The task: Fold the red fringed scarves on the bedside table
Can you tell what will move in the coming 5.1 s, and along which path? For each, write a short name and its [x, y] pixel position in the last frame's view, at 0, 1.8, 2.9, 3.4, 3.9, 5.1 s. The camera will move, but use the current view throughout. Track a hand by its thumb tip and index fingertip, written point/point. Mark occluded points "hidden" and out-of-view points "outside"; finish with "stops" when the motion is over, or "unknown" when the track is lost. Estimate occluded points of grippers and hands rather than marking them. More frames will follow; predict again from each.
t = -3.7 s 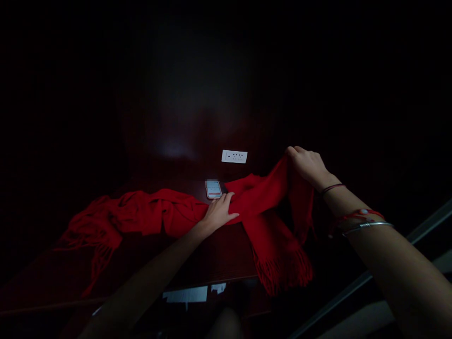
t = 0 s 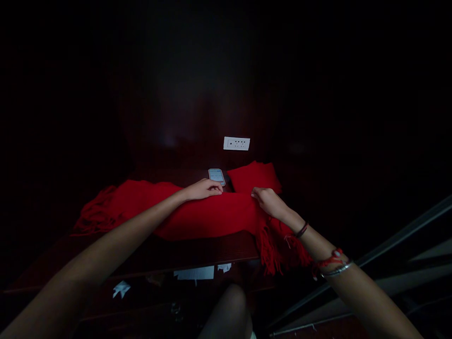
red fringed scarf: [180, 215] [189, 209] [177, 153] [176, 208] [180, 210] [193, 215]
left hand: [221, 193]/[222, 195] [178, 184]/[181, 185] [170, 130]/[164, 131] unknown
right hand: [254, 195]/[253, 200] [292, 142]/[293, 142] [283, 137]/[280, 139] [285, 225]/[280, 224] [281, 207]/[280, 206] [291, 217]/[286, 216]

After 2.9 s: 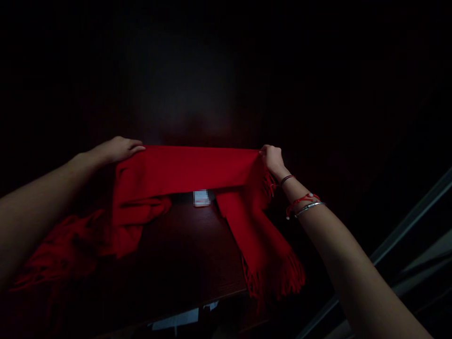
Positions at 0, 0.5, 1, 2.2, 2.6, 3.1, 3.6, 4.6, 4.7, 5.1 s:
red fringed scarf: [152, 174] [150, 237] [155, 238] [171, 244] stops
right hand: [262, 153]/[260, 155] [272, 245]/[267, 244] [268, 224]/[267, 222] [278, 235]/[273, 233] [259, 223]/[259, 217] [267, 214]/[261, 206] [268, 207]/[266, 208] [263, 224]/[265, 225] [265, 221]/[266, 223] [268, 221]/[268, 223]

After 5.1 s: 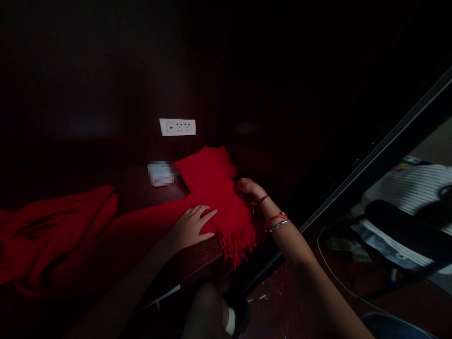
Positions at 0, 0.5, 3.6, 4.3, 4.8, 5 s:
red fringed scarf: [124, 237] [125, 237] [116, 224] [127, 232] stops
left hand: [212, 231]/[217, 210] [198, 229]/[214, 215] [188, 214]/[193, 203] [219, 202]/[219, 194] [224, 209]/[222, 195] [224, 204]/[221, 191]
right hand: [239, 188]/[239, 190] [243, 206]/[246, 210] [236, 188]/[236, 189] [237, 193]/[238, 196] [240, 190]/[240, 190] [240, 188]/[239, 185]

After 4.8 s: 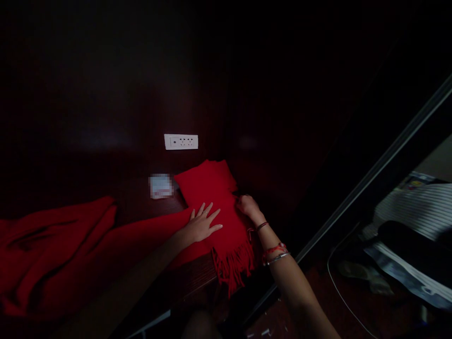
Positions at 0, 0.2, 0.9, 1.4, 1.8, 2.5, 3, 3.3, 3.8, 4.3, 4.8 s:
red fringed scarf: [120, 249] [119, 250] [119, 248] [116, 252] [114, 254] [113, 259] [119, 254] stops
right hand: [239, 205]/[239, 205] [239, 203]/[238, 200] [231, 196]/[230, 195] [249, 220]/[251, 224] [251, 221]/[251, 224] [243, 211]/[242, 208] [236, 197]/[234, 197] [235, 196]/[232, 193] [250, 222]/[253, 227] [255, 225]/[255, 224] [225, 214]/[226, 202]

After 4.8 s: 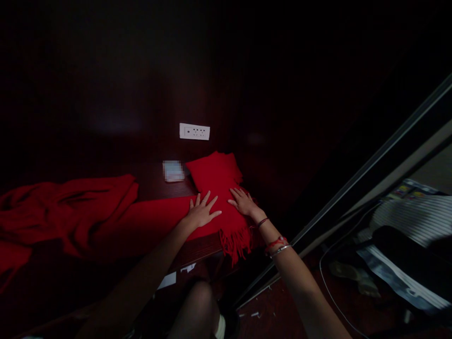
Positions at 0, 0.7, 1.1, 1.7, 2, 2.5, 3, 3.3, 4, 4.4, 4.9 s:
red fringed scarf: [140, 223] [127, 224] [123, 224] [125, 218] [126, 221] [125, 224] [126, 226] [131, 229] [138, 226] stops
left hand: [222, 213]/[218, 197] [186, 222]/[187, 207] [180, 237]/[198, 224] [176, 223]/[179, 221] [170, 228]/[180, 225] [180, 221]/[184, 219] [182, 225]/[189, 218] [211, 226]/[215, 217] [209, 224]/[216, 220] [206, 221]/[214, 219] [210, 223]/[213, 221]
right hand: [232, 200]/[233, 191] [219, 207]/[220, 195] [217, 229]/[210, 216] [223, 218]/[220, 217] [233, 218]/[229, 215] [238, 215]/[236, 212] [244, 213]/[240, 214] [244, 213]/[241, 214] [238, 219]/[234, 219] [245, 216]/[244, 213] [250, 214]/[247, 216]

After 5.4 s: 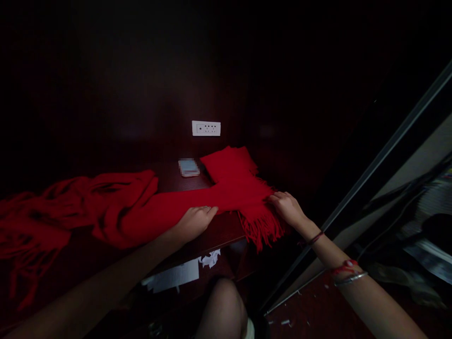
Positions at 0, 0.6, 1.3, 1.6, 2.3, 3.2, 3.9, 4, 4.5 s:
left hand: [210, 215]/[215, 212] [214, 206]/[214, 207] [218, 214]/[216, 215] [209, 222]/[214, 221] [228, 210]/[231, 200] [188, 225]/[200, 220] [185, 224]/[191, 222] [184, 223]/[189, 220] [185, 221]/[184, 220]
right hand: [273, 201]/[268, 202] [240, 209]/[237, 200] [241, 209]/[236, 205] [245, 215]/[241, 213] [248, 218]/[241, 214] [240, 214]/[236, 214] [209, 220]/[203, 218] [209, 220]/[203, 216] [207, 220]/[206, 220]

